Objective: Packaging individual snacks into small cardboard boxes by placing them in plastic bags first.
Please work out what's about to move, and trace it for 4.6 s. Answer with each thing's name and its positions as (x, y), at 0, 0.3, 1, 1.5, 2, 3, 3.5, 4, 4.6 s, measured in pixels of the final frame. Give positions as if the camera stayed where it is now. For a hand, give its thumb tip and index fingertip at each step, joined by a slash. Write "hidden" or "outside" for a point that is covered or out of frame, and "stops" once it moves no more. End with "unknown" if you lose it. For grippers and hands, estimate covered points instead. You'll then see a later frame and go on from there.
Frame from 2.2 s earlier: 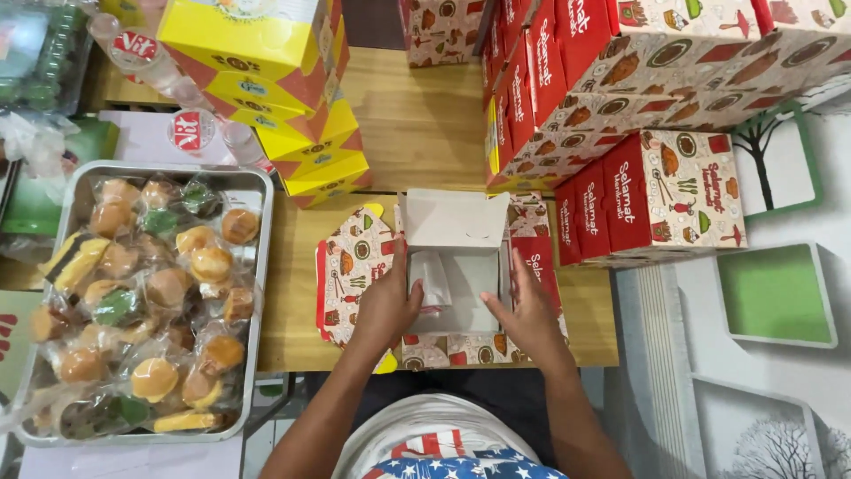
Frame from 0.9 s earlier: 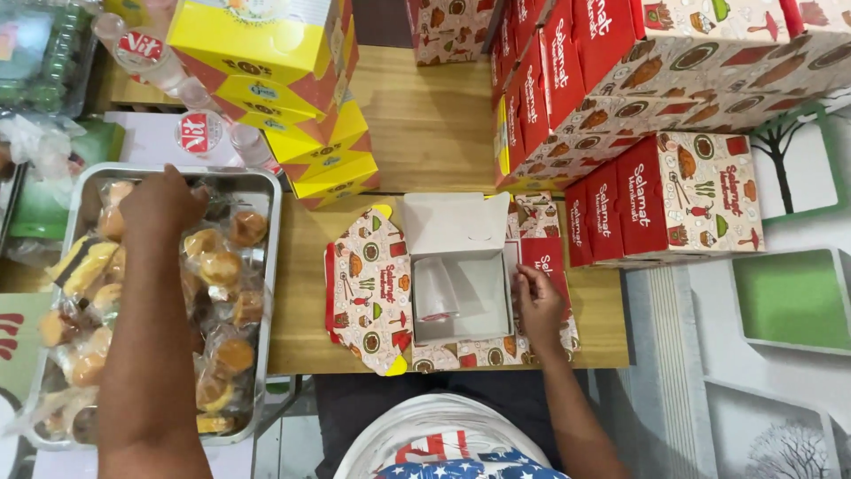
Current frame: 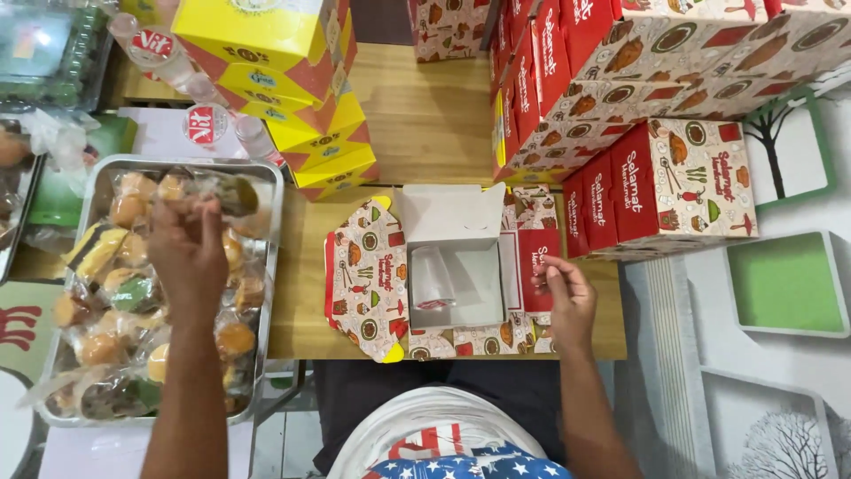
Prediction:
green snack in clear plastic bag: (231, 196) (361, 260) (409, 263) (444, 278) (468, 248) (462, 291) (486, 272) (478, 276) (459, 271)
left hand: (211, 204)/(204, 211) (334, 249)/(349, 241) (431, 273)/(400, 231) (419, 258)/(449, 248) (404, 269)/(406, 246) (446, 267)/(450, 264) (461, 290)/(459, 290) (462, 290)/(444, 249) (445, 261)/(450, 267)
right hand: (550, 271)/(543, 260) (454, 300)/(455, 262) (443, 304)/(449, 262) (466, 255)/(463, 246) (504, 266)/(502, 265) (484, 252)/(475, 255) (521, 232)/(510, 231) (507, 232)/(498, 239) (480, 256)/(489, 233)

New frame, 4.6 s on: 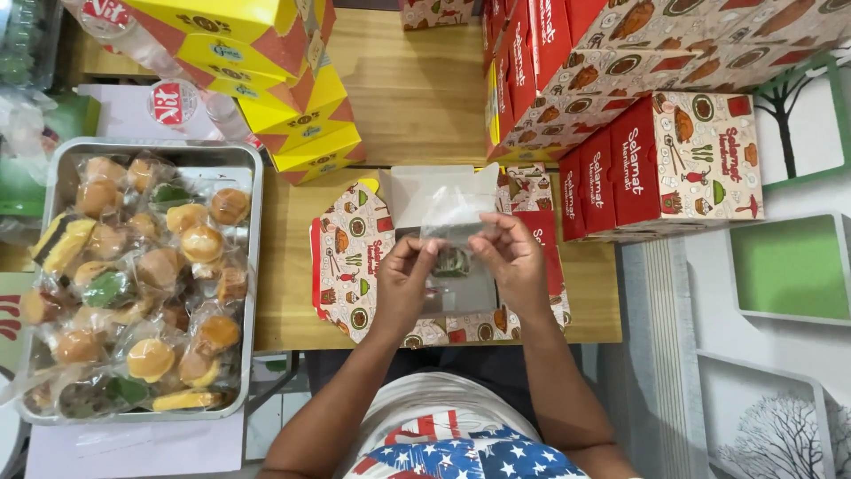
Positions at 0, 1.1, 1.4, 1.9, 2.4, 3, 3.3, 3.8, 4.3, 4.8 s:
green snack in clear plastic bag: (451, 259) (434, 261) (442, 255) (496, 231) (454, 262) (459, 259) (457, 256) stops
golden round pastry in clear plastic bag: (230, 206) (230, 206) (230, 206) (230, 206) (230, 206) (230, 206) (230, 206) (230, 206) (234, 203) (278, 209)
left hand: (436, 248)/(441, 255) (411, 223)/(416, 238) (420, 224)/(414, 225) (434, 260)/(428, 246) (448, 294)/(437, 285) (447, 292)/(444, 283) (449, 291)/(445, 282) (397, 257)/(398, 244) (237, 216)/(222, 189) (326, 223)/(265, 193)
right hand: (474, 242)/(483, 218) (468, 263)/(458, 252) (453, 262)/(473, 216) (510, 232)/(517, 199) (466, 265)/(457, 245) (479, 259)/(472, 249) (466, 269)/(453, 261) (466, 261)/(454, 254) (473, 271)/(466, 229) (450, 280)/(441, 244)

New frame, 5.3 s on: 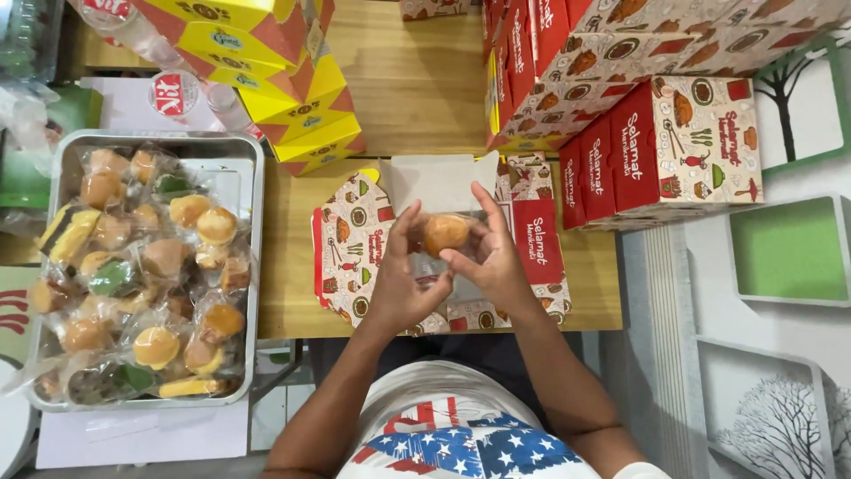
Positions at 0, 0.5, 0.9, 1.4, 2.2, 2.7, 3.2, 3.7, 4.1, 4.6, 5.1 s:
golden round pastry in clear plastic bag: (444, 234) (434, 247) (442, 252) (469, 231) (458, 278) (458, 279) (462, 278) (462, 278) (459, 268) (457, 265) hidden
left hand: (450, 274)/(417, 202) (450, 258)/(442, 222) (435, 237)/(437, 240) (448, 262)/(438, 249) (431, 261)/(429, 251) (432, 263)/(429, 249) (419, 250)/(375, 203) (411, 268)/(387, 216) (392, 263)/(380, 203) (401, 226)/(373, 182) (379, 260)/(406, 229)
right hand: (442, 258)/(477, 188) (434, 281)/(463, 195) (443, 285)/(459, 200) (471, 257)/(468, 203) (468, 295)/(458, 276) (457, 280)/(449, 253) (514, 218)/(511, 198) (483, 238)/(498, 208) (489, 251)/(496, 193) (496, 200)/(505, 167) (505, 245)/(489, 222)

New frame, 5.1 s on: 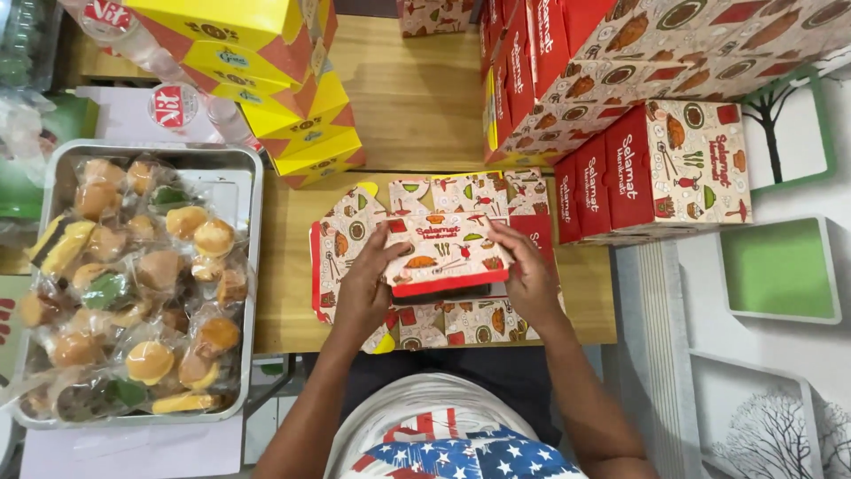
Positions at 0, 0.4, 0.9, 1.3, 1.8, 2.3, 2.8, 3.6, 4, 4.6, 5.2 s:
red and cream patterned snack box: (445, 255) (445, 257) (443, 262) (441, 259) (439, 259) (436, 256) (433, 257) (769, 196) (745, 181) (745, 142) (746, 136)
left hand: (377, 275)/(405, 244) (388, 293)/(398, 251) (398, 293)/(402, 255) (410, 332)/(411, 266) (405, 309)/(411, 293) (406, 274)/(381, 238) (354, 282)/(373, 243) (404, 289)/(396, 254) stops
right hand: (503, 261)/(488, 238) (491, 284)/(488, 239) (473, 289)/(484, 246) (485, 315)/(489, 256) (482, 301)/(483, 288) (471, 290)/(461, 275) (478, 269)/(482, 247) (790, 276)/(769, 225) (709, 275)/(721, 257) (643, 231)/(710, 219) (635, 223)/(700, 215)

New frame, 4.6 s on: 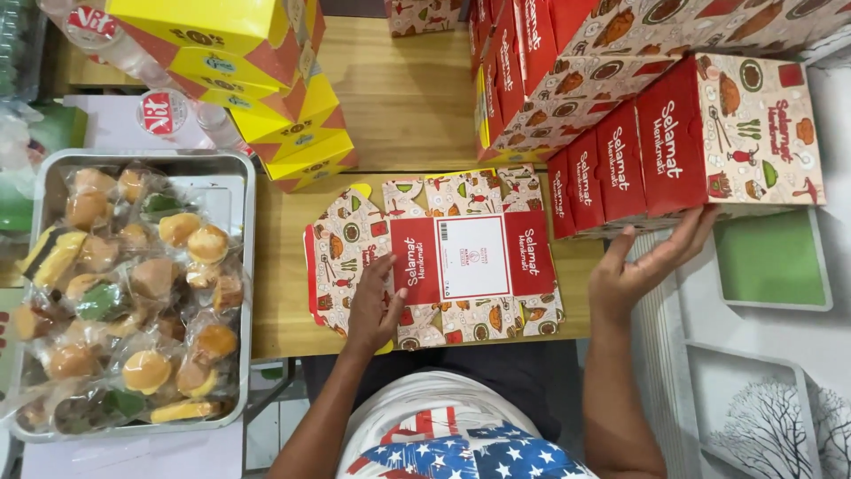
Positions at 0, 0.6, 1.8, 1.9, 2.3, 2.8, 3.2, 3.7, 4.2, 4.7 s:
yellow box with grey stripe: (205, 13) (205, 13) (209, 10) (209, 9) (404, 168) (438, 253) (429, 271) (435, 269) (440, 268) (432, 265)
left hand: (403, 289)/(393, 256) (404, 289)/(395, 256) (297, 48)/(109, 10) (296, 45)/(109, 13) (444, 254)/(340, 248) (429, 342)/(382, 311) (406, 305)/(370, 265) (419, 315)/(383, 259) (419, 317)/(379, 260) (416, 317)/(398, 269)
right hand: (636, 225)/(701, 211) (629, 217)/(692, 207) (525, 278)/(539, 248) (523, 279)/(538, 250) (505, 270)/(504, 233) (483, 229)/(463, 226) (438, 283)/(434, 238) (437, 321)/(406, 249) (443, 310)/(409, 243) (426, 216)/(418, 174)

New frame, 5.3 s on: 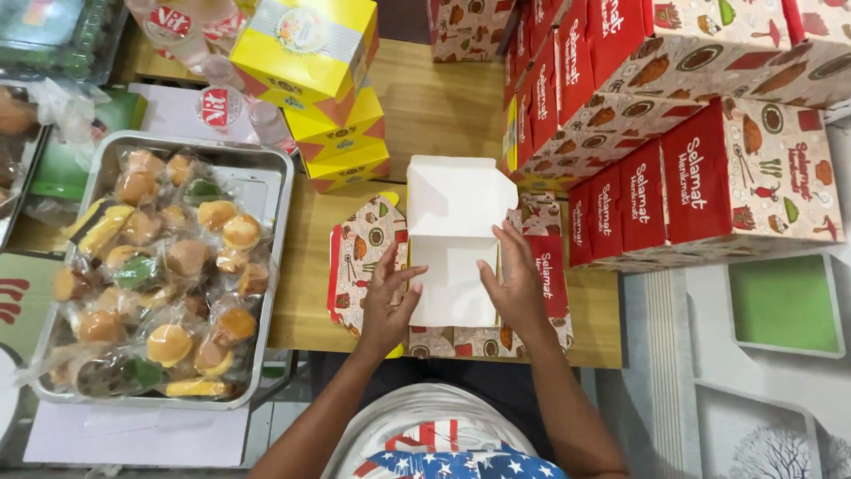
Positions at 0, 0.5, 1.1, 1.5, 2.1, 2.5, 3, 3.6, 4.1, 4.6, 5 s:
yellow box with grey stripe: (453, 270) (474, 279) (468, 281) stops
clear water cup with red Vit lid: (213, 11) (213, 11) (213, 11) outside (106, 132) (441, 353) (469, 294) (444, 304) (443, 304) (440, 297) (440, 297)
left hand: (419, 288)/(428, 268) (422, 292)/(437, 242) (168, 36)/outside outside (54, 129)/(71, 103) (437, 323)/(457, 315) (436, 286)/(414, 243) (419, 283)/(415, 248) (423, 281)/(406, 244) (316, 257)/(270, 223) (217, 263)/(184, 241)
right hand: (479, 265)/(491, 229) (518, 291)/(523, 243) (531, 299)/(553, 260) (544, 306)/(564, 274) (539, 304)/(548, 274) (442, 410)/(451, 327) (469, 333)/(462, 275) (448, 325)/(427, 283) (444, 322)/(428, 275) (452, 339)/(443, 290) (462, 338)/(453, 304)

